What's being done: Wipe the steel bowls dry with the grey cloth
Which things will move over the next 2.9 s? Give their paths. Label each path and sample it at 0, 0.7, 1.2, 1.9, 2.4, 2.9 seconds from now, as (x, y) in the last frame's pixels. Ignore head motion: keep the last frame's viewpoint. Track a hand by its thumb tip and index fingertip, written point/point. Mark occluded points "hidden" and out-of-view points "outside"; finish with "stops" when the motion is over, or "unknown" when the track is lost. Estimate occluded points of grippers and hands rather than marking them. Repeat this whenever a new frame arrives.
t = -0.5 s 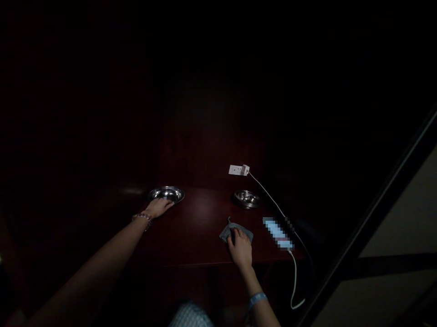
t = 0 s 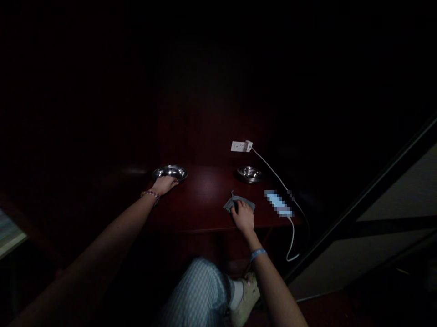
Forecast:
steel bowl: (170, 173) (170, 173) (170, 173) (172, 173) (174, 161) (225, 203)
left hand: (178, 180)/(174, 182) (180, 182)/(177, 180) (181, 182)/(176, 185) (180, 180)/(177, 183) (180, 170)/(181, 173) (215, 217)/(219, 223)
right hand: (233, 206)/(233, 201) (233, 206)/(234, 201) (234, 206)/(234, 201) (234, 206)/(234, 201) (234, 206)/(235, 201) (248, 196)/(237, 195)

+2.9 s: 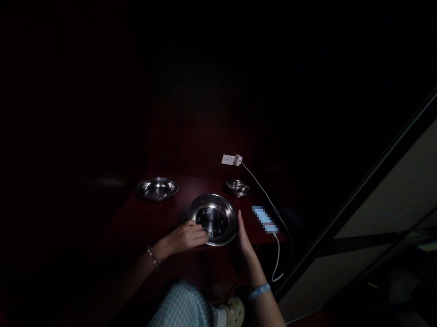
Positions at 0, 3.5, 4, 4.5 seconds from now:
steel bowl: (214, 220) (198, 215) stops
grey cloth: hidden (197, 206) (233, 197) (213, 209)
left hand: (202, 235)/(206, 241) (184, 205)/(188, 204) unknown
right hand: (237, 212)/(225, 210) (185, 220)/(184, 207) (245, 201)/(237, 195) (222, 212)/(209, 214)

